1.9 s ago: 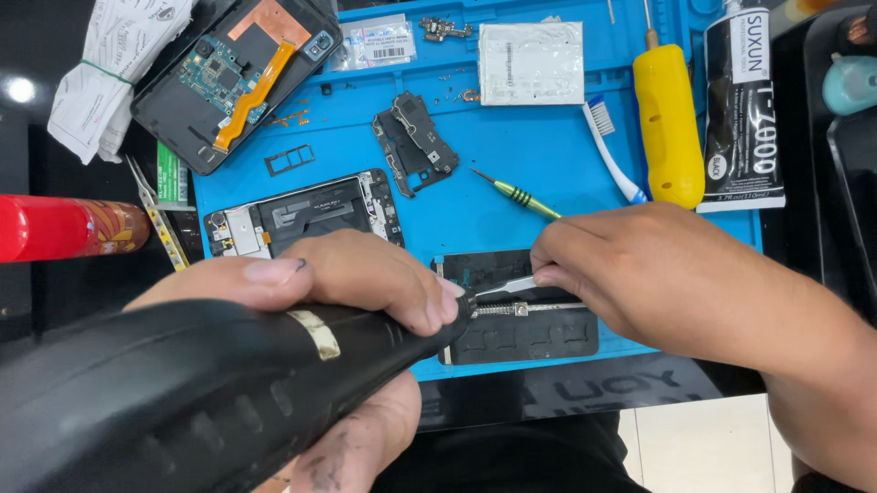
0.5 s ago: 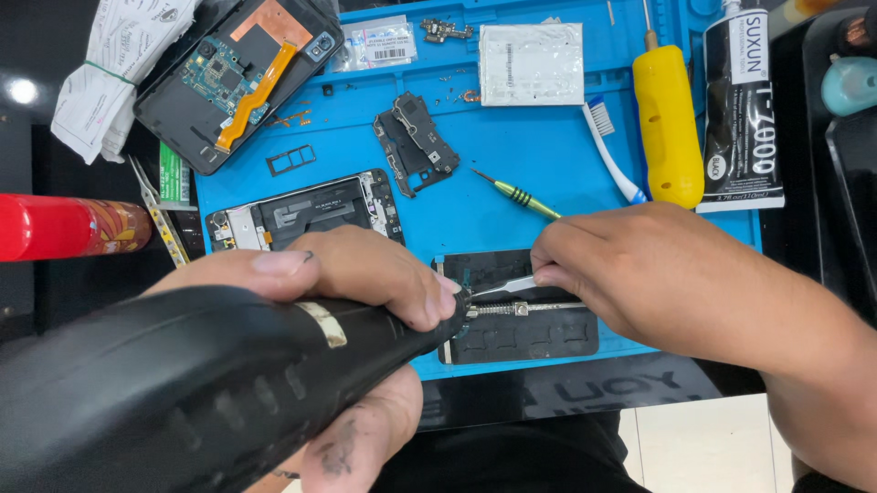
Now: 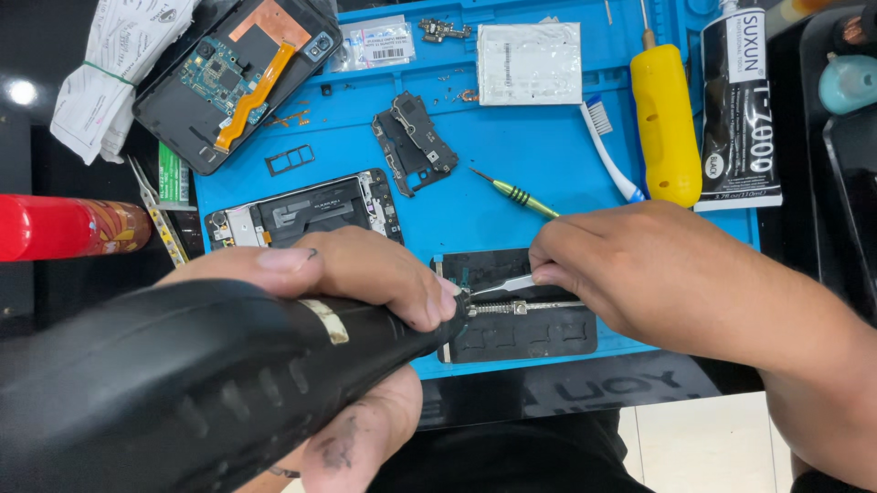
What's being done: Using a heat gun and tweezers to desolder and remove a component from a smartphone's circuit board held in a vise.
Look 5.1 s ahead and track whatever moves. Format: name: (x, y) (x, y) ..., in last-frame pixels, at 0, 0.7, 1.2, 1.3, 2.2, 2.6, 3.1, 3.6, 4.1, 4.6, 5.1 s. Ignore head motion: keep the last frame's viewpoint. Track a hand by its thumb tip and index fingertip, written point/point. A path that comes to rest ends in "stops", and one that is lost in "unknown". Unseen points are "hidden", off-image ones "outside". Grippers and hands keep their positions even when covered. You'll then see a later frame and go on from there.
left hand: (387, 442)/(284, 274) (390, 467)/(291, 276) (421, 397)/(272, 275) (356, 363)/(340, 297) (401, 437)/(271, 290) outside/(290, 280) (298, 276)/(414, 331) (415, 447)/(286, 285) (385, 454)/(277, 288) (384, 475)/(281, 283) (403, 461)/(283, 282)

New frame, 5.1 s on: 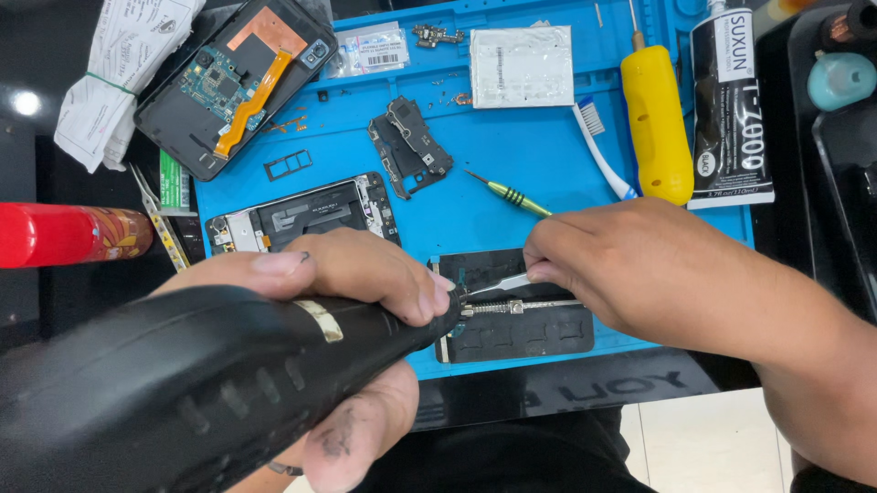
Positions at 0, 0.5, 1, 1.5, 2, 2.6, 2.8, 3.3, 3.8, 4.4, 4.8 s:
left hand: (386, 447)/(271, 278) (365, 454)/(289, 274) (424, 366)/(275, 282) (295, 273)/(410, 331) (386, 417)/(266, 287) (407, 418)/(279, 284) (384, 423)/(274, 285) (376, 428)/(266, 287) (319, 481)/(282, 275) (369, 441)/(262, 297) (373, 394)/(247, 287)

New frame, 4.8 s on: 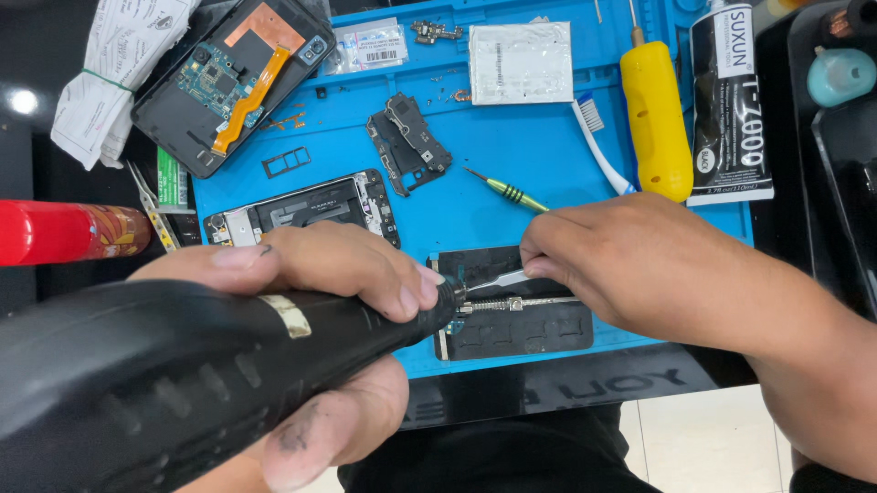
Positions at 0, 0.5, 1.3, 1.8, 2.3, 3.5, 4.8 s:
black heat gun: (188, 371) (181, 370) (90, 393) (70, 380) (158, 365) (140, 385) (159, 397)
silver tweezers: (507, 279) (508, 279) (517, 247) (508, 225) (499, 213) (504, 220) (511, 211)
small metal charging port connector: (459, 289) (455, 290) (435, 266) (418, 252) (414, 231) (428, 238) (429, 240)
left hand: (371, 388)/(244, 281) (340, 437)/(248, 282) (242, 464)/(152, 296) (178, 474)/(162, 248) (374, 397)/(314, 256) (258, 479)/(245, 265) (352, 447)/(278, 276)
right hand: (535, 281)/(544, 270) (536, 277)/(543, 270) (549, 256)/(563, 245) (540, 229)/(560, 222) (524, 216)/(548, 211) (524, 229)/(550, 217) (549, 209)/(565, 204)

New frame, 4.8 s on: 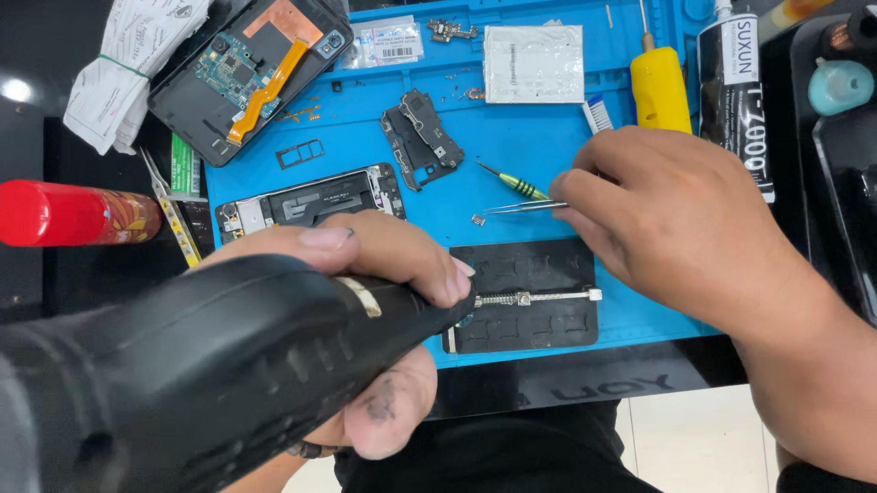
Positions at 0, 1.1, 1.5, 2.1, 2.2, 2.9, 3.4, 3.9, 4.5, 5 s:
black heat gun: (226, 360) (226, 346) (233, 343) (225, 345) (235, 337) (241, 344) stops
silver tweezers: (528, 207) (535, 175) stops
left hand: (396, 418)/(341, 248) (354, 366)/(327, 232) (405, 364)/(331, 220) (409, 376)/(318, 244) (397, 408)/(332, 243) (444, 372)/(344, 236) (403, 423)/(339, 243) (405, 424)/(347, 252) (385, 426)/(341, 261) (395, 415)/(344, 253)
right hand: (565, 206)/(581, 201) (559, 191)/(574, 180) (562, 193)/(582, 180) stops

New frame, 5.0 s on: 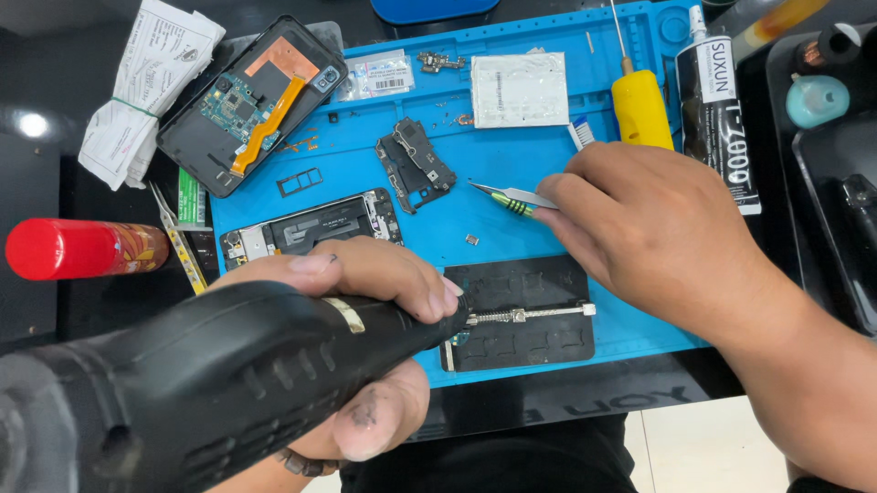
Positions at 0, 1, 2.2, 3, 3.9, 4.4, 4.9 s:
left hand: (367, 437)/(324, 287) (404, 425)/(326, 279) (367, 441)/(316, 284) (359, 447)/(318, 293) (369, 444)/(320, 288) (332, 274)/(421, 329) (319, 293)/(400, 315)

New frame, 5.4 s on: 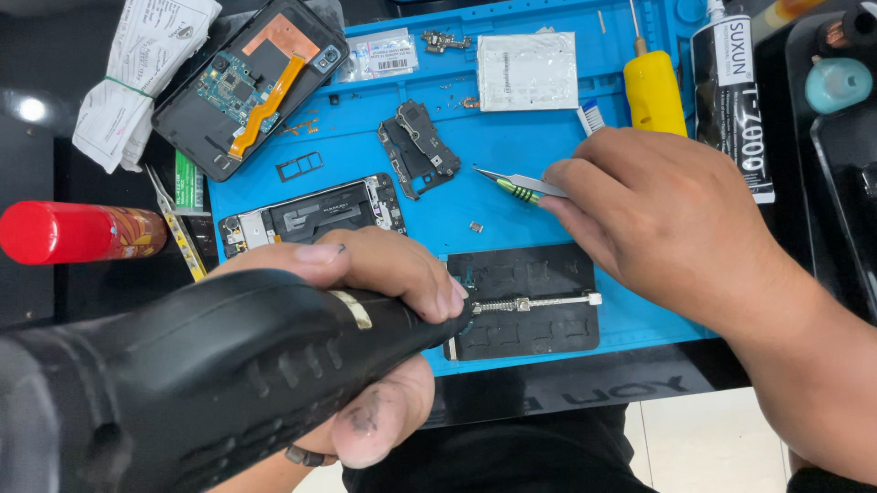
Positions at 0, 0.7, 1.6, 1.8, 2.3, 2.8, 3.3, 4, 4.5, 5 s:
black heat gun: (230, 368) (234, 370) (233, 376) (215, 364) (228, 357) (224, 363) (219, 366) (234, 368) (211, 372) (223, 366)
left hand: (358, 463)/(328, 274) (367, 452)/(325, 278) (438, 434)/(328, 257) (354, 433)/(311, 261) (366, 441)/(326, 271) (360, 439)/(318, 274) (352, 444)/(317, 274) (382, 445)/(328, 274) (377, 425)/(293, 271) (385, 429)/(313, 265)

